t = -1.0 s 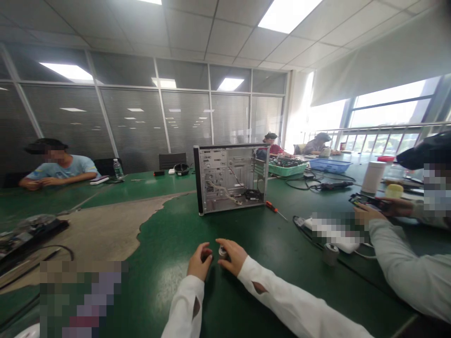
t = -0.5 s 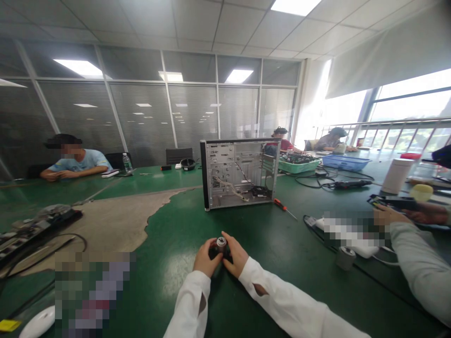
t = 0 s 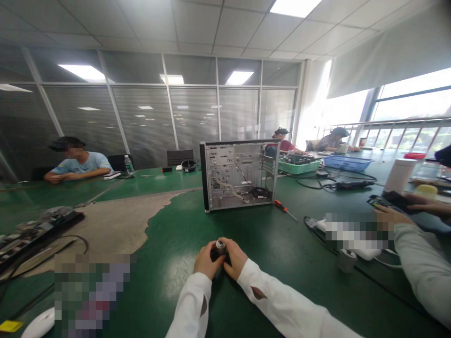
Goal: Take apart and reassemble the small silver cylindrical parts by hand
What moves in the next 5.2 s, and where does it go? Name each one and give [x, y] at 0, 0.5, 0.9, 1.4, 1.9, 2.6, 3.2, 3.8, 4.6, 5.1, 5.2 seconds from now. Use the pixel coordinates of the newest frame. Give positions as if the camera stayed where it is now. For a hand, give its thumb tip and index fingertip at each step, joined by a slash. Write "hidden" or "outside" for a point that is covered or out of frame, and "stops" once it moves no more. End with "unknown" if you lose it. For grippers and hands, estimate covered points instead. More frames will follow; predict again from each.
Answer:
small silver metal cylinder: [221, 248] [220, 247] [221, 247] [222, 250] [223, 249] [222, 250] [225, 245] [221, 243] [214, 243] stops
left hand: [222, 258]/[219, 244] [222, 256]/[219, 244] [223, 254]/[219, 243] [222, 251]/[219, 244] [218, 246]/[218, 244] [222, 254]/[221, 244] [223, 256]/[222, 245] [223, 252]/[218, 242] [215, 245]/[206, 238] stops
right hand: [229, 264]/[219, 241] [229, 264]/[218, 240] [226, 263]/[221, 237] [223, 267]/[223, 238] [220, 264]/[223, 243] [223, 259]/[224, 245] [227, 240]/[223, 252] [231, 236]/[221, 256] [229, 242]/[223, 250] [229, 247]/[223, 246] [229, 247]/[223, 243]

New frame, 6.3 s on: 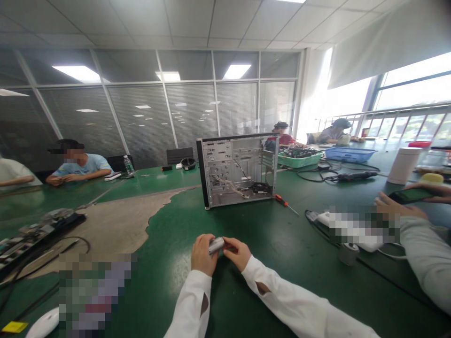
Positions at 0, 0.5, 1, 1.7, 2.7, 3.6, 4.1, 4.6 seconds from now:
left hand: [216, 249]/[216, 239] [217, 251]/[217, 235] [222, 255]/[218, 235] [224, 254]/[222, 243] [223, 258]/[221, 243] [217, 248]/[214, 238] [206, 253]/[207, 237] [205, 253]/[208, 237]
right hand: [224, 251]/[222, 238] [220, 258]/[218, 242] [221, 258]/[222, 242] [230, 260]/[220, 232] [228, 248]/[223, 241] [230, 242]/[228, 241] [243, 246]/[235, 239] [242, 245]/[234, 238]

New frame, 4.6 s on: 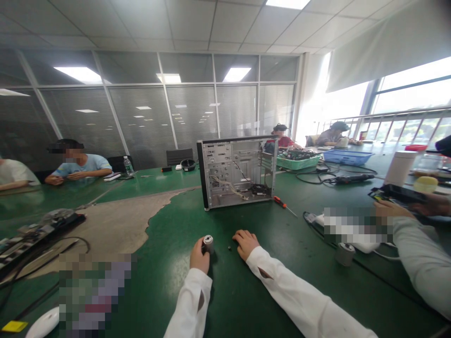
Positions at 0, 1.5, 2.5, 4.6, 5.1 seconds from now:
small silver metal cylinder: [208, 244] [376, 273] [372, 274] hidden hidden
left hand: [204, 254]/[207, 238] [216, 258]/[224, 255] [220, 250]/[224, 245] [193, 250]/[196, 243] [193, 250]/[196, 243]
right hand: [241, 247]/[233, 240] [363, 277]/[373, 261] [254, 265]/[244, 268] unknown

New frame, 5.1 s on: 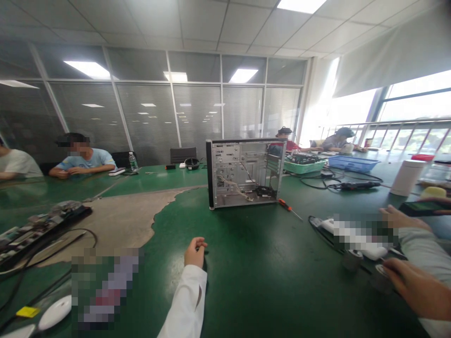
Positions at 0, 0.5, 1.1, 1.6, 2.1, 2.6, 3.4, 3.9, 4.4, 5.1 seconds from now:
small silver metal cylinder: [352, 260] [299, 251] [240, 241] [216, 239] [216, 242] [219, 246] [223, 242] [224, 238] [222, 239] [215, 240]
left hand: [201, 246]/[203, 240] [201, 246]/[203, 240] [200, 245]/[201, 239] [212, 247]/[212, 234] [218, 251]/[214, 239] [219, 250]/[215, 237] [215, 242]/[218, 239] [217, 248]/[218, 238] [219, 249]/[218, 237] [217, 244]/[212, 237]

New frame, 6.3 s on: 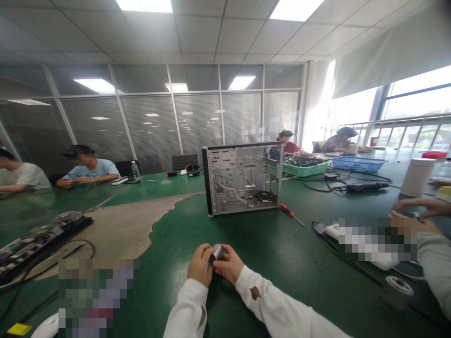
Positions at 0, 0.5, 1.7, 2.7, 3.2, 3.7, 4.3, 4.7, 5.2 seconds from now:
small silver metal cylinder: [215, 253] [214, 250] [215, 257] [212, 253] [216, 256] [208, 252] [208, 252] [208, 252] [221, 262]
left hand: [208, 263]/[216, 250] [206, 249]/[205, 245] [217, 257]/[213, 248] [215, 259]/[213, 248] [218, 263]/[218, 250] [212, 258]/[208, 247] [203, 264]/[205, 248] [202, 264]/[206, 250] [210, 269]/[220, 263]
right hand: [214, 263]/[219, 247] [214, 262]/[219, 244] [215, 276]/[217, 246] [220, 262]/[215, 250] [221, 254]/[218, 252] [228, 251]/[226, 250] [241, 250]/[234, 245] [238, 248]/[232, 238] [229, 268]/[221, 258]

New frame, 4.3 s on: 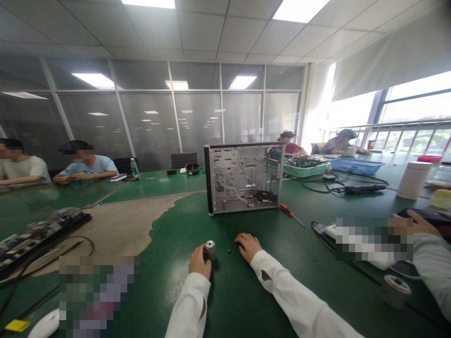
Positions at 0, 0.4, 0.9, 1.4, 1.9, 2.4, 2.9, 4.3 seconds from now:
small silver metal cylinder: [210, 250] [210, 250] [225, 260] [291, 266] [359, 272] stops
left hand: [205, 262]/[206, 246] [204, 262]/[207, 247] [212, 267]/[222, 261] stops
right hand: [242, 248]/[235, 243] [239, 246]/[234, 237] [232, 266]/[224, 255] [325, 262]/[320, 252] [260, 270]/[247, 249] [243, 262]/[237, 266] [348, 252]/[343, 250] [366, 273]/[365, 257]

